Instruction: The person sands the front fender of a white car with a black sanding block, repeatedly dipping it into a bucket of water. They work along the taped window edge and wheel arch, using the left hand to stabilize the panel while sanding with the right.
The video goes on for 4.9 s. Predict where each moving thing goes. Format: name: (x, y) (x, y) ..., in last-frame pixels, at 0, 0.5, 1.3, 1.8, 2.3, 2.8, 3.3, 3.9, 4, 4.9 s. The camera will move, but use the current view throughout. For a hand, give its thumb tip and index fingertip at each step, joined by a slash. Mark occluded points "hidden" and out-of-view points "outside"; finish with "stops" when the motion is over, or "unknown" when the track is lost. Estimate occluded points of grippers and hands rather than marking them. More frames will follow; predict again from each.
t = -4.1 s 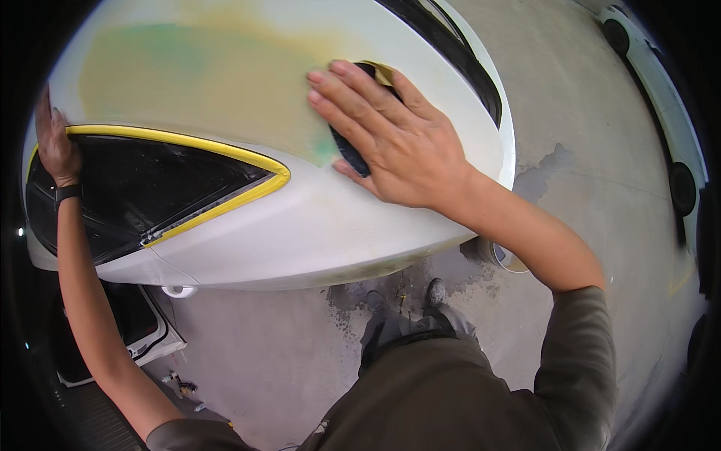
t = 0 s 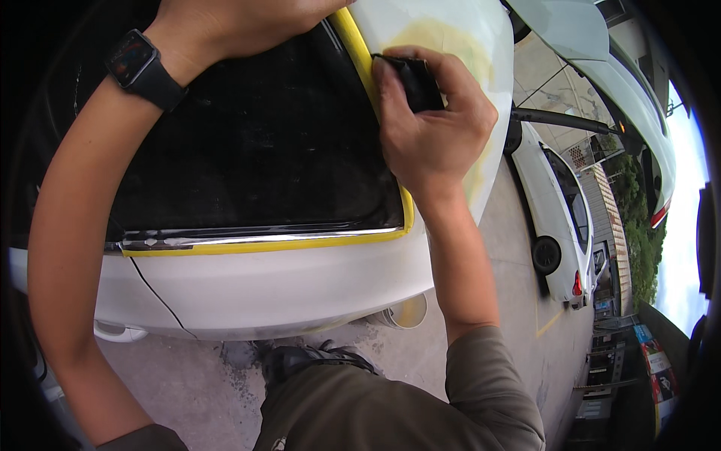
black sanding block wrapped in sandpaper: (412, 86) (424, 116) (461, 250) (463, 252) (487, 232) (448, 275) (431, 216) (432, 173) (423, 121) (436, 182)
right hand: (385, 69)/(399, 62) (397, 101)/(413, 92) (477, 236)/(451, 223) (465, 255)/(459, 235) (488, 239)/(463, 218) (452, 273)/(438, 226) (425, 232)/(405, 205) (400, 210)/(394, 155) (397, 187)/(390, 123) (404, 206)/(395, 146)

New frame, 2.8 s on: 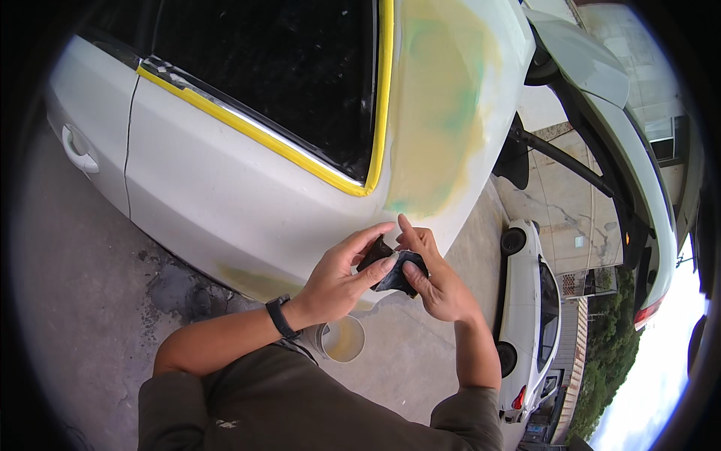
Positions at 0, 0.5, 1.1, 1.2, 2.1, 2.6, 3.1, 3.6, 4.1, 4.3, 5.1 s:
black sanding block wrapped in sandpaper: (393, 269) (402, 208) (419, 150) (427, 90) (418, 151) (425, 151) (428, 65) (426, 129) (424, 153) (412, 194) (482, 23)
left hand: (386, 261)/(393, 231) (305, 225)/(310, 209) (277, 190)/(276, 147) (278, 193)/(276, 149) (279, 201)/(279, 152) (282, 204)/(282, 155) (282, 205)/(282, 157) (275, 198)/(277, 152) (276, 196)/(274, 146) (275, 200)/(272, 150) (261, 202)/(261, 151)
right hand: (398, 269)/(405, 217) (390, 225)/(382, 184) (373, 176)/(390, 118) (379, 142)/(397, 81) (377, 165)/(394, 105) (380, 179)/(401, 123) (379, 90)/(396, 24) (385, 161)/(395, 106) (395, 203)/(397, 157) (381, 203)/(379, 153) (439, 22)/(494, 5)

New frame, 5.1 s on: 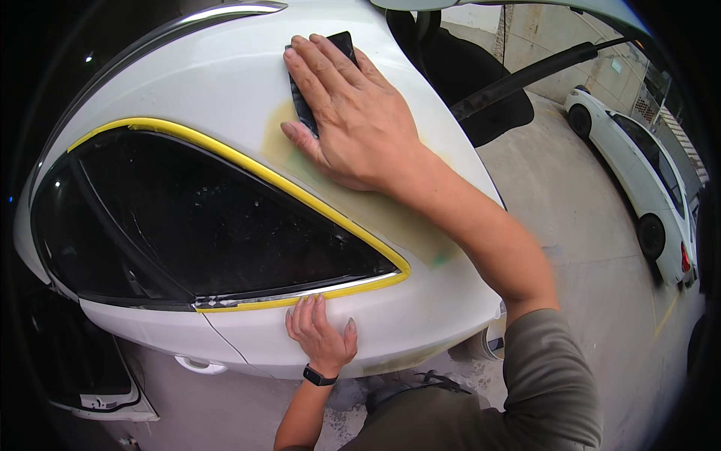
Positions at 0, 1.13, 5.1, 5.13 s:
black sanding block wrapped in sandpaper: (322, 81) (522, 301) (479, 348) (478, 351)
left hand: (349, 323)/(318, 297) (412, 298)/(404, 254) (413, 359)/(387, 341) (408, 361)/(383, 343)
right hand: (302, 128)/(306, 54) (511, 306)/(525, 288) (482, 349)/(482, 345) (481, 350)/(480, 347)

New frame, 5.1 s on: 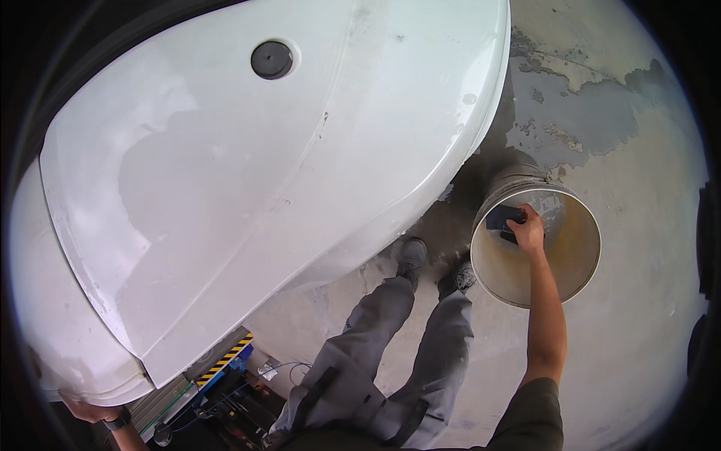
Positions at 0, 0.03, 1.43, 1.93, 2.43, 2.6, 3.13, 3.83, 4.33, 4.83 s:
black sanding block wrapped in sandpaper: (506, 218) (504, 219) hidden (91, 366) (110, 357) (102, 385) (95, 360) (106, 322) (109, 328) (105, 346)
left hand: (69, 388)/(59, 374) (69, 388)/(59, 374) (118, 385)/(87, 403) (72, 312)/(54, 312) (74, 323)/(61, 333) (74, 324)/(62, 332) (73, 323)/(63, 323) (72, 321)/(62, 331) (72, 326)/(63, 340) (70, 324)/(57, 332)

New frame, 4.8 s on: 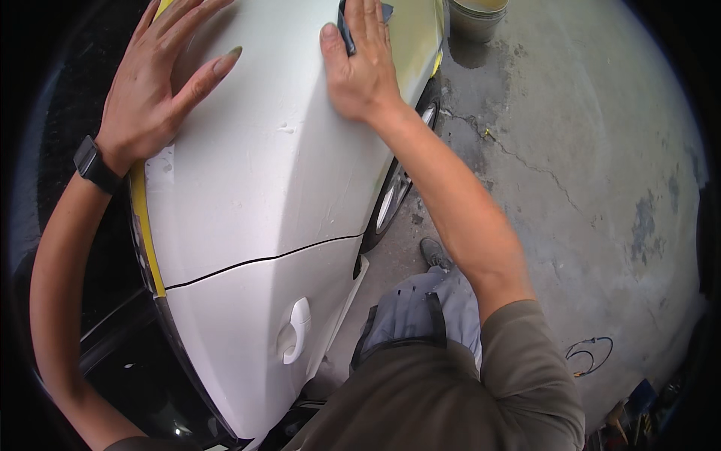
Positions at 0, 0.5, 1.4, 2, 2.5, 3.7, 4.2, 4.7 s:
black sanding block wrapped in sandpaper: (363, 23) outside outside (404, 4) (421, 17) (430, 25) (425, 62) (427, 33)
left hand: (221, 74)/(220, 3) (220, 84)/(236, 10) (213, 111)/(217, 47) (196, 155)/(194, 96) (181, 171)/(184, 105) (174, 172)/(178, 96) (163, 163)/(167, 92) (158, 171)/(163, 96)
right hand: (311, 74)/(350, 16) (303, 27)/outside outside outside outside (413, 15)/(428, 7) (409, 56)/(425, 43) (408, 31)/(426, 21)

